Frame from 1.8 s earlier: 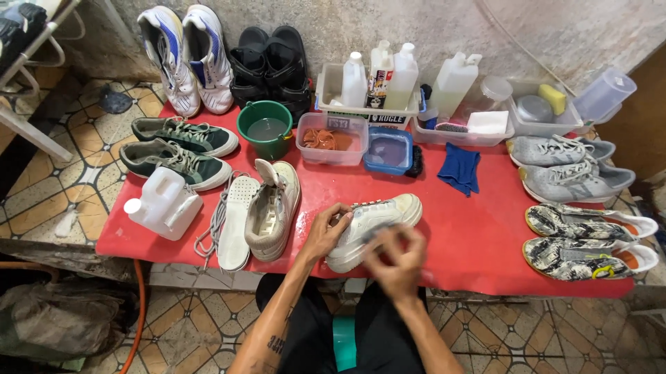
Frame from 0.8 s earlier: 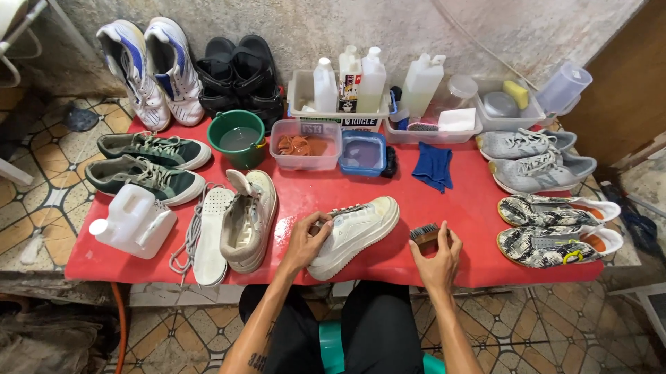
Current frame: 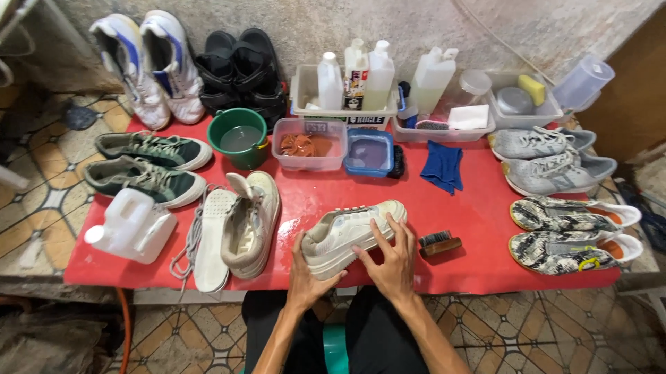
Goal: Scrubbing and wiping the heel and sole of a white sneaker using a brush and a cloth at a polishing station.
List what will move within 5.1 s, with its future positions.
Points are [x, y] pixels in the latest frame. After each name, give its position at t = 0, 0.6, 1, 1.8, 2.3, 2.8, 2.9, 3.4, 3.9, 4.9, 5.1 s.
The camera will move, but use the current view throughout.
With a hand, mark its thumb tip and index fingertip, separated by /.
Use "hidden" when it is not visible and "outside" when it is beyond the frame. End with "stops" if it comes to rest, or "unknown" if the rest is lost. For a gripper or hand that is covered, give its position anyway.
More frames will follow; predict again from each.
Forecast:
white laceless sneaker: [352, 236] [353, 233] [352, 233] [342, 231] [341, 230] [349, 222] [349, 221] [341, 228] [347, 219] [358, 241] [358, 242]
blue cloth: [442, 166] [439, 154] [458, 166] [372, 223] [366, 224] [317, 242] [325, 244] [375, 224] [314, 249] [441, 250] [440, 259]
left hand: [347, 275]/[299, 229] [343, 274]/[302, 231] [341, 272]/[302, 230] [333, 272]/[309, 222] [330, 270]/[306, 220] [326, 265]/[303, 215] [327, 265]/[306, 219] [331, 268]/[306, 221] [320, 267]/[306, 218] [334, 279]/[318, 241] [335, 280]/[319, 245]
right hand: [353, 249]/[371, 222] [429, 160]/[447, 150] [475, 167]/[474, 163] [350, 230]/[352, 208] [371, 238]/[353, 215] [308, 263]/[291, 244] [327, 264]/[301, 245] [369, 244]/[366, 216] [309, 273]/[292, 252] [470, 243]/[456, 230] [467, 253]/[456, 240]

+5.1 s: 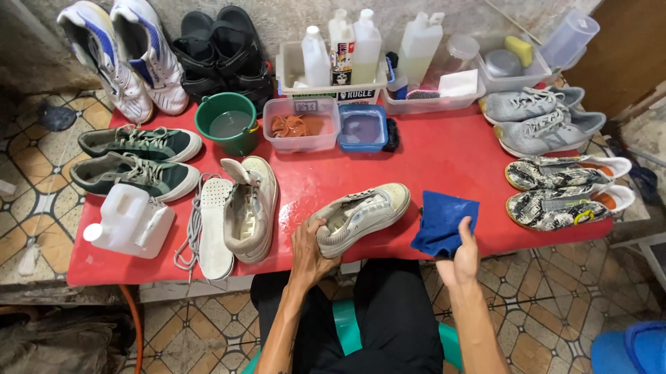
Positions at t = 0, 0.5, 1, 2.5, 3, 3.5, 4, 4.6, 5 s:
white laceless sneaker: [361, 216] [348, 201] [345, 205] [357, 218] [360, 218] [363, 218] [370, 209] [360, 219] [363, 217]
blue cloth: [444, 223] [432, 221] [385, 184] [402, 201] [391, 221] [413, 232] [359, 233] [378, 212] [389, 233]
left hand: [342, 255]/[323, 222] [338, 246]/[303, 203] [340, 248]/[304, 204] [348, 254]/[332, 229] stops
right hand: [470, 215]/[458, 204] [456, 212]/[443, 201] [382, 192]/[382, 176] [403, 208]/[396, 200] [381, 233]/[382, 212] [422, 230]/[413, 223] [351, 256]/[336, 231] [392, 223]/[387, 202] [398, 239]/[397, 225]

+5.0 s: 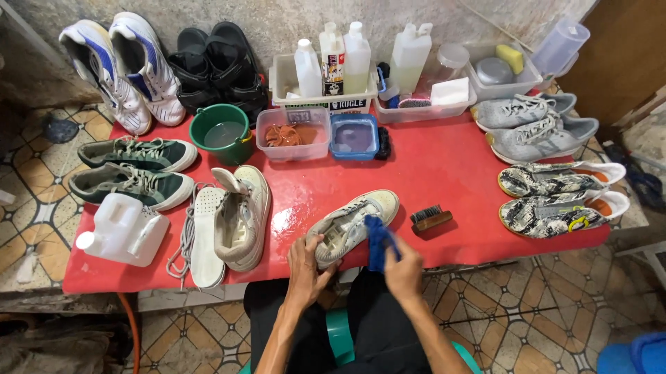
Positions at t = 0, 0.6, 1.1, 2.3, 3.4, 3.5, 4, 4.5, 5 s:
white laceless sneaker: [352, 224] [350, 223] [350, 224] [341, 204] [340, 211] [342, 214] [328, 223] [318, 232] [346, 225]
blue cloth: [379, 241] [377, 221] [400, 249] [324, 235] [458, 161] [443, 167] [456, 170] stops
left hand: [341, 263]/[322, 237] [338, 262]/[321, 237] [338, 263]/[321, 237] [326, 257]/[299, 216] [332, 260]/[304, 221] [332, 261]/[304, 222] [337, 267]/[298, 218] [344, 262]/[326, 228] [332, 261]/[313, 211]
right hand: [388, 247]/[387, 233] [380, 232]/[378, 223] [411, 237]/[401, 238] [325, 252]/[298, 243] [467, 146]/[492, 132] [438, 160]/[463, 141] [346, 233]/[351, 202] [331, 267]/[347, 225] [389, 223]/[382, 219]

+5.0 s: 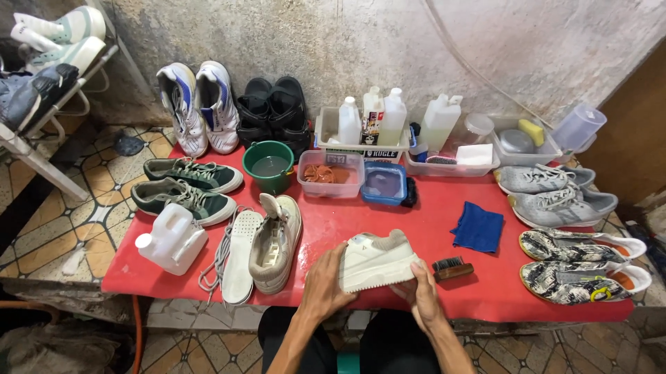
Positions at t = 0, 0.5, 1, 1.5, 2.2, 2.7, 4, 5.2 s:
white laceless sneaker: [373, 262] [363, 259] [360, 259] [358, 254] [359, 255] [361, 260] [357, 267] [359, 272]
wooden scrub brush: [453, 269] [453, 269] [436, 256] [387, 174] [390, 159] [402, 160] [376, 260] [381, 264]
left hand: [356, 294]/[344, 244] [362, 296]/[339, 242] [352, 295]/[334, 248] [356, 282]/[329, 245] [355, 282]/[330, 250] [347, 293]/[331, 253] [364, 305]/[347, 264] [373, 319]/[351, 262]
right hand: [413, 266]/[406, 261] [453, 273]/[475, 270] [431, 257]/[448, 239] [389, 183]/[387, 166] [387, 166]/[392, 148] [403, 167]/[409, 147] [362, 275]/[372, 248] [367, 287]/[378, 251]

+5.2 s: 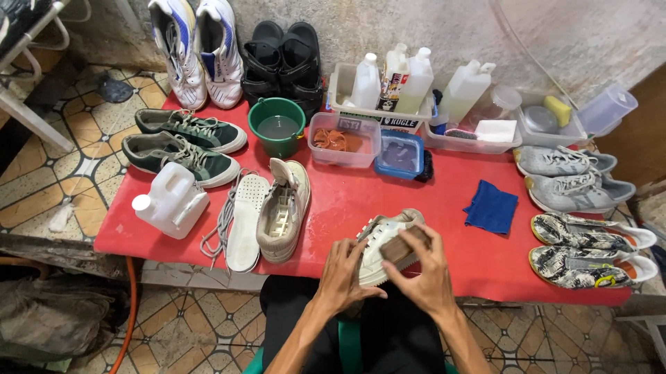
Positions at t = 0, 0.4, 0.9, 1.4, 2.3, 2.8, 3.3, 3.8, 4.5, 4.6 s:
white laceless sneaker: [375, 249] [378, 245] [381, 242] [384, 234] [379, 242] [374, 244] [375, 239] [382, 239] stops
wooden scrub brush: [403, 245] [407, 244] [403, 247] [390, 251] [405, 234] [399, 233] [399, 234] [389, 253] [399, 257] [408, 249]
left hand: [387, 298]/[366, 239] [377, 286]/[365, 241] [374, 286]/[368, 235] [374, 279]/[372, 229] [372, 285]/[369, 235] [368, 281]/[366, 234] [369, 281]/[367, 232] [370, 284]/[366, 234] stops
right hand: [386, 267]/[401, 231] [388, 261]/[409, 228] [387, 268]/[399, 237] [381, 276]/[392, 245] [387, 252]/[407, 226] [381, 250]/[396, 223] [381, 254]/[392, 228] [370, 276]/[384, 243] [379, 275]/[397, 248] [389, 268]/[409, 244]

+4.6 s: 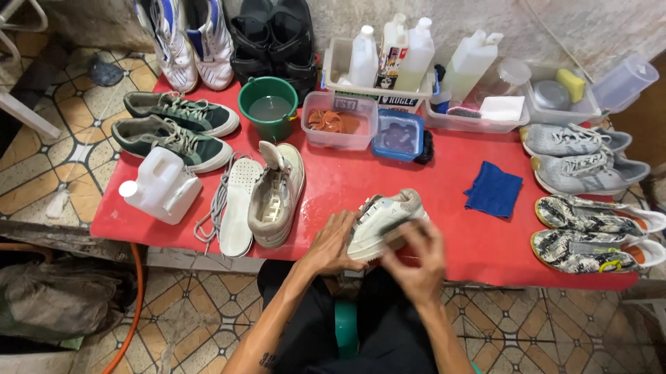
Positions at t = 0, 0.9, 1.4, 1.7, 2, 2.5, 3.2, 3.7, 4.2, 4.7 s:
wooden scrub brush: [402, 233] [404, 229] [403, 222] [396, 224] [389, 231] [392, 225] [383, 227] [365, 245] [380, 241] [389, 233]
right hand: [382, 252]/[402, 228] [385, 246]/[400, 222] [383, 242]/[399, 213] [379, 246]/[390, 216] [375, 254]/[380, 222] [372, 245]/[382, 214] [370, 254]/[374, 218] [358, 279]/[355, 240] [365, 263]/[372, 230] [371, 250]/[382, 223]

